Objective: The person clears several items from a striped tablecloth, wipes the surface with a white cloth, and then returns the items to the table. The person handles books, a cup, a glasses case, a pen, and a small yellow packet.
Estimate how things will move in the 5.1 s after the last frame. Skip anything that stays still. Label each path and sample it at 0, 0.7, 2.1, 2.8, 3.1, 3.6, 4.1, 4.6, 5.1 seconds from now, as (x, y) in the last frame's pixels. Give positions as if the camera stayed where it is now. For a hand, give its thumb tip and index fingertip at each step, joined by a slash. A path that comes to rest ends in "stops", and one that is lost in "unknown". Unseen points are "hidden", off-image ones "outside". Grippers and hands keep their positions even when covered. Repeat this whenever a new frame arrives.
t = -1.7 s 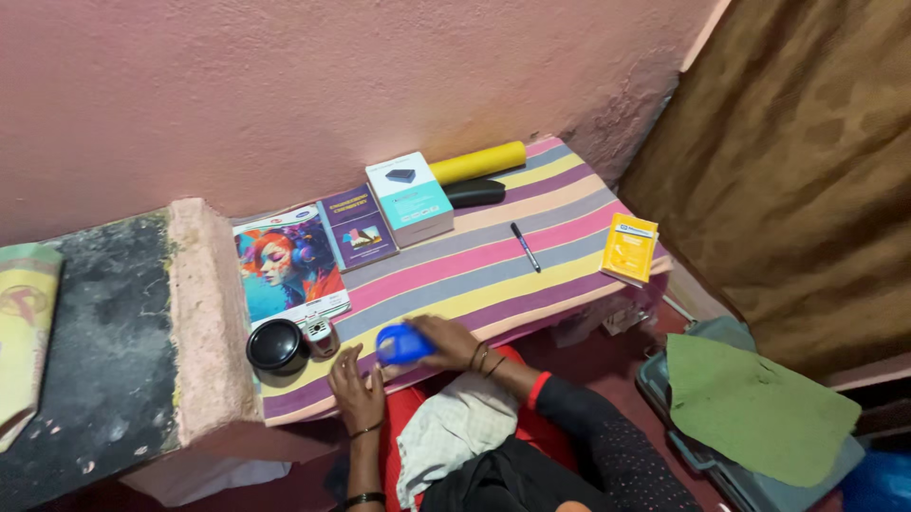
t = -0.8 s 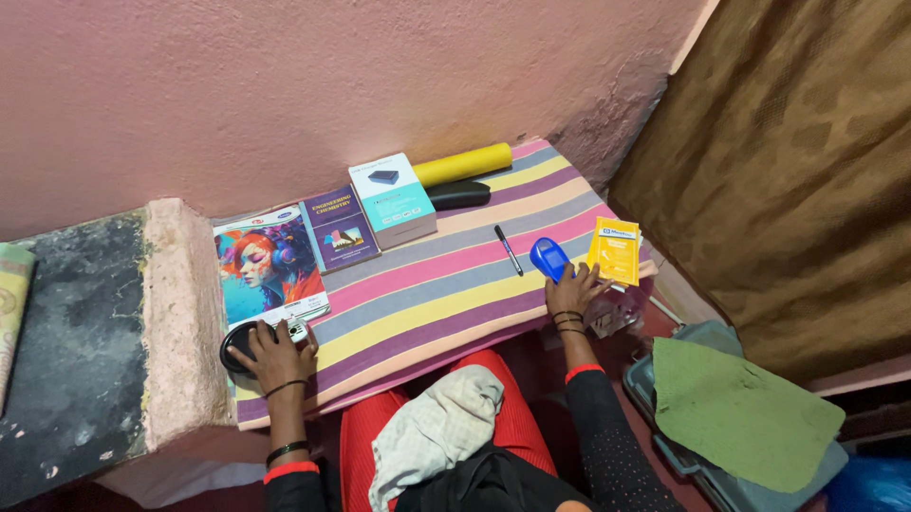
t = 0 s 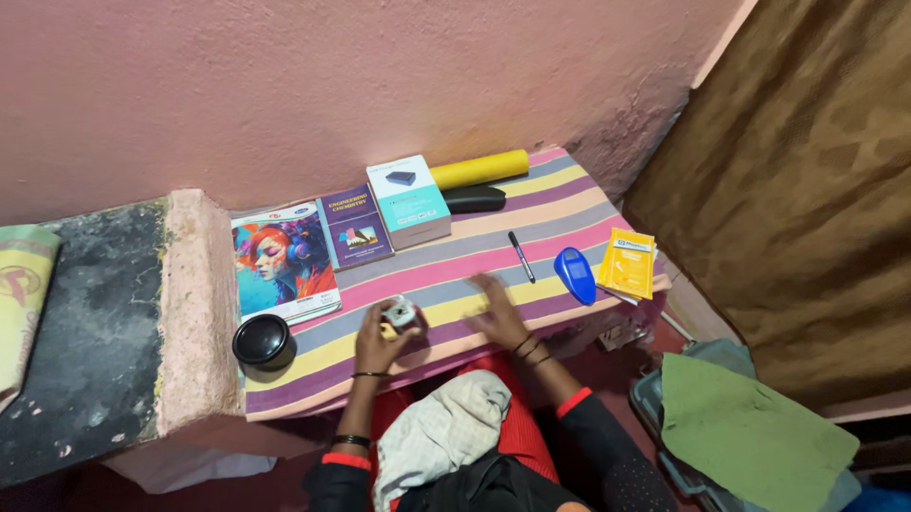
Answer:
small silver and maroon plug adapter: (400, 317) (584, 228) (594, 239) stops
black pen: (521, 256) (521, 256) (521, 256) (525, 247) (591, 256) (592, 261) (591, 269) stops
round black cup: (263, 343) (263, 343) (263, 343) (263, 343) (263, 343) (263, 343) (263, 343) (262, 338) (308, 330)
left hand: (420, 333)/(393, 305) (408, 346)/(379, 320) (404, 349)/(378, 323) (400, 345)/(378, 322) (402, 344)/(380, 322) (403, 346)/(381, 323) (399, 354)/(377, 331) (292, 348)/(250, 332) (330, 343)/(308, 342)
right hand: (465, 316)/(474, 273) (574, 245)/(589, 215) (588, 253)/(592, 218) (537, 261)/(536, 254) (598, 270)/(599, 263) (604, 274)/(606, 268) (569, 292)/(572, 269) (524, 314)/(519, 294) (498, 332)/(492, 313)

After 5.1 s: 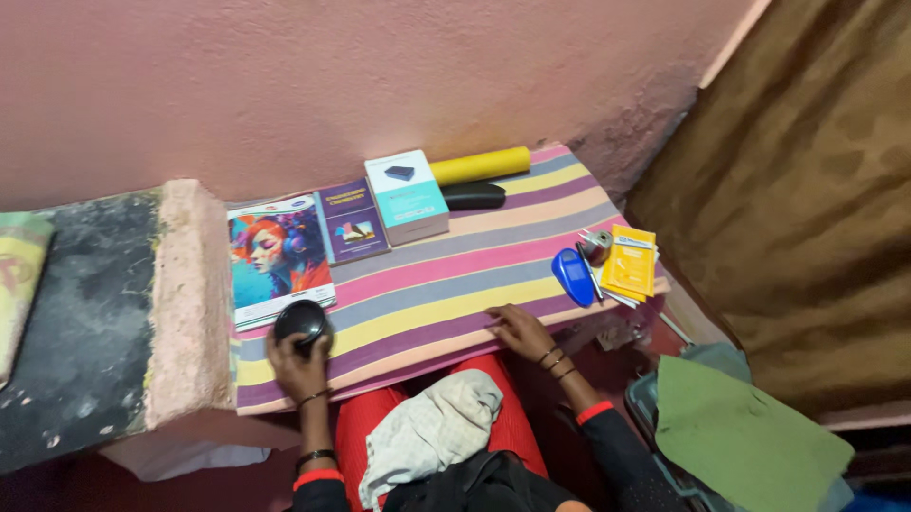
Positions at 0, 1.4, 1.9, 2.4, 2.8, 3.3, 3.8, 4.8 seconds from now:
round black cup: (302, 327) (561, 287) (562, 290) (550, 296) (566, 284) stops
black glasses case: (473, 196) (473, 196) (473, 196) (473, 196) (473, 196) (471, 187) (477, 195) (527, 241)
left hand: (325, 340)/(303, 338) (435, 328)/(416, 302) (434, 327)/(415, 302) (411, 310)/(392, 287) (406, 306)/(384, 285) stops
right hand: (493, 330)/(488, 311) (584, 303)/(581, 294) (591, 298)/(586, 287) (543, 276)/(540, 262) (476, 245)/(476, 226) (447, 207)/(440, 179) (450, 223)/(450, 197) (514, 277)/(509, 259)

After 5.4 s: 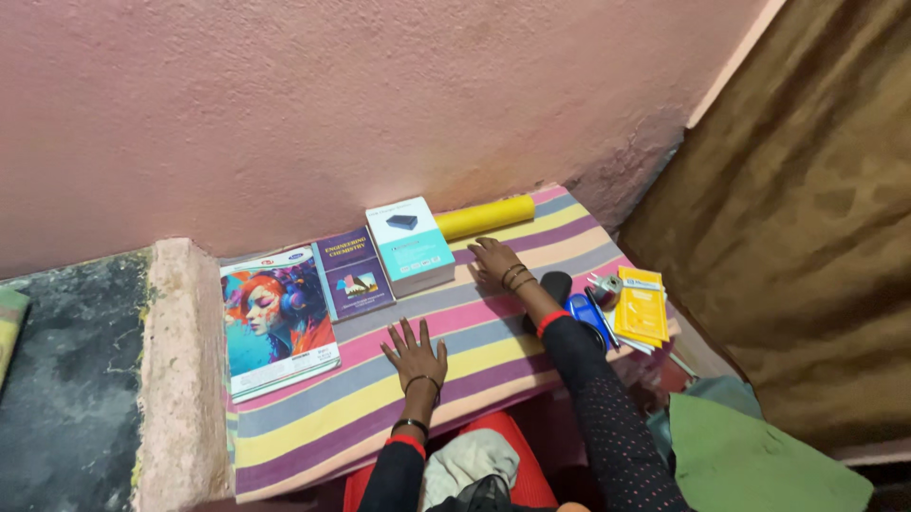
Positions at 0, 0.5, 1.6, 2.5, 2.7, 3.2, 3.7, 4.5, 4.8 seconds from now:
yellow roll: (485, 216) (489, 207) (537, 167) (504, 168) stops
teal and white box: (410, 245) (410, 245) (410, 245) (484, 194) (566, 196) (574, 207) (578, 207) (581, 216) (581, 216)
right hand: (471, 266)/(467, 244) (445, 235)/(437, 206) (490, 205)/(505, 186) (511, 225)/(522, 221) (564, 220)/(580, 231) (563, 226)/(580, 243) (565, 223)/(583, 237) (373, 280)/(386, 280) (375, 271)/(388, 280)

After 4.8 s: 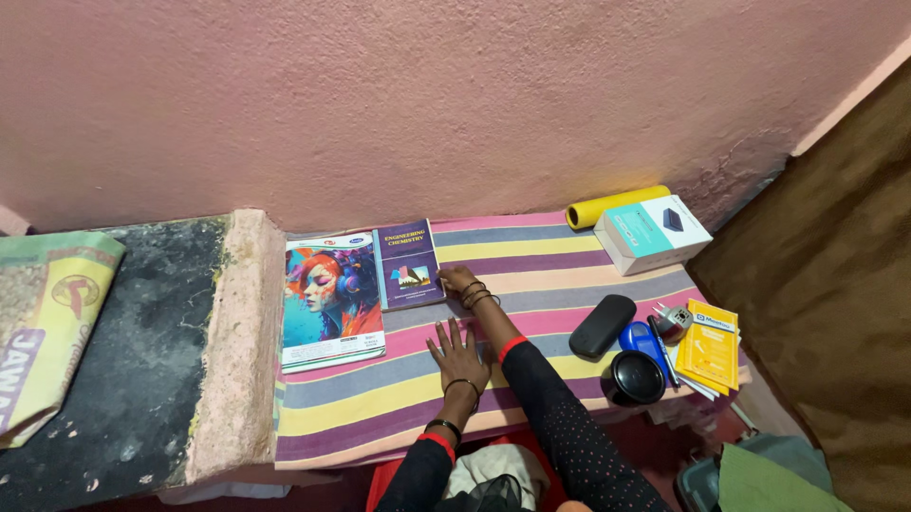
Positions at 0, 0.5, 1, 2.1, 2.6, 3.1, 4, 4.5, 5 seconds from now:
purple chemistry book: (410, 265) (411, 261) (430, 260) (661, 235) stops
notebook with colorful portrait cover: (333, 300) (333, 300) (333, 300) (333, 300) (333, 300) (333, 300) (338, 297) (369, 331) (414, 371)
left hand: (488, 351)/(467, 327) (491, 349)/(468, 325) (488, 351)/(470, 322) (486, 352)/(469, 325) (459, 348)/(458, 329) (363, 369)/(334, 366) (335, 339)/(332, 338) (381, 383)/(347, 382) (425, 438)/(392, 433)
right hand: (430, 267)/(441, 278) (427, 261)/(431, 266) (447, 263)/(445, 266) (562, 260)/(578, 249) (485, 357)/(475, 339) (480, 360)/(470, 350) (479, 359)/(470, 352) (481, 361)/(471, 355) (498, 420)/(494, 404)

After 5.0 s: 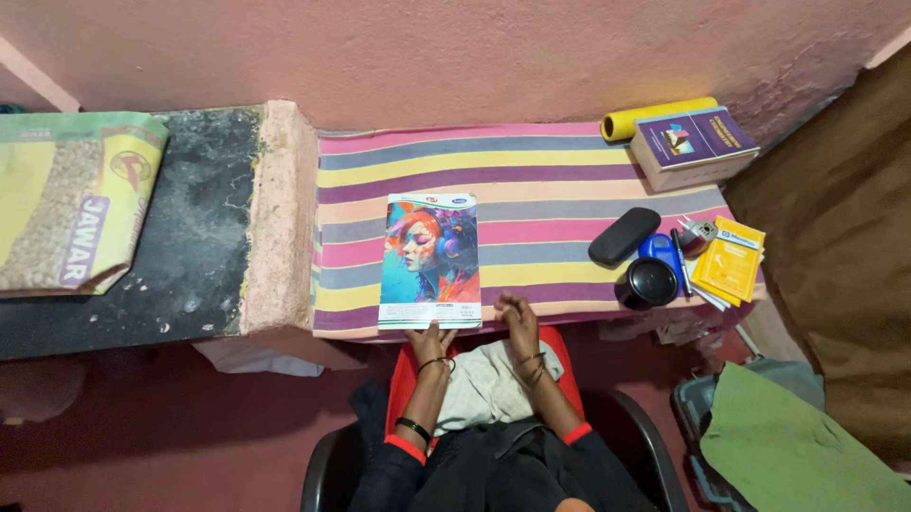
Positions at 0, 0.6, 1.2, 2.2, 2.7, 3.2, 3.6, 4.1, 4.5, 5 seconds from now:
notebook with colorful portrait cover: (430, 260) (440, 279) (480, 245) (708, 128) stops
white cloth: (484, 385) (484, 385) (484, 385) (484, 385) (484, 385) (484, 385) (470, 395) (509, 352) (475, 312) (483, 311)
left hand: (436, 320)/(406, 314) (445, 344)/(417, 337) (434, 341)/(432, 330) (425, 288)/(412, 268) (426, 290)/(413, 270) (427, 297)/(414, 275) (441, 328)/(434, 309) (462, 318)/(485, 317) (431, 284)/(461, 273) (442, 309)/(473, 296)
right hand: (505, 308)/(502, 295) (478, 328)/(478, 306) (522, 285)/(532, 258) (665, 170)/(669, 166) (714, 212)/(721, 191) (541, 329)/(537, 305) (499, 373)/(486, 328) (543, 329)/(537, 282) (527, 313)/(496, 309) (510, 326)/(504, 301)

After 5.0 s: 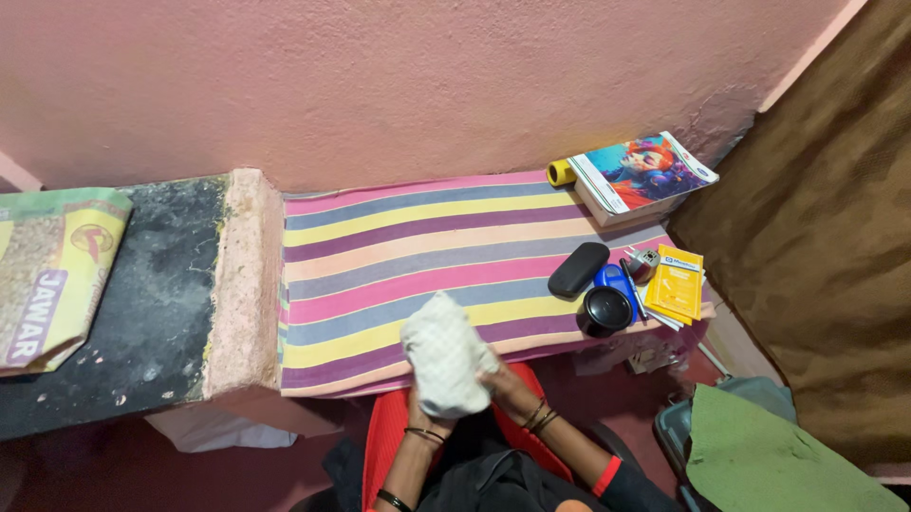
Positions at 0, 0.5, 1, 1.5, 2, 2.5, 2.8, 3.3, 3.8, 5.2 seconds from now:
white cloth: (448, 354) (388, 352) (419, 265) (557, 212) (360, 210) (345, 214) (456, 190) (517, 208) (310, 223) (355, 247)
left hand: (413, 363)/(443, 348) (363, 364)/(380, 340) (407, 267)/(412, 266) (552, 193)/(553, 203) (340, 200)/(355, 215) (352, 203)/(328, 214) (469, 198)/(445, 195) (504, 188)/(509, 200) (316, 227)/(308, 242) (342, 244)/(332, 245)
right hand: (481, 373)/(473, 348) (498, 329)/(502, 294) (511, 322)/(503, 301) (517, 320)/(511, 300) (514, 325)/(507, 304) stops

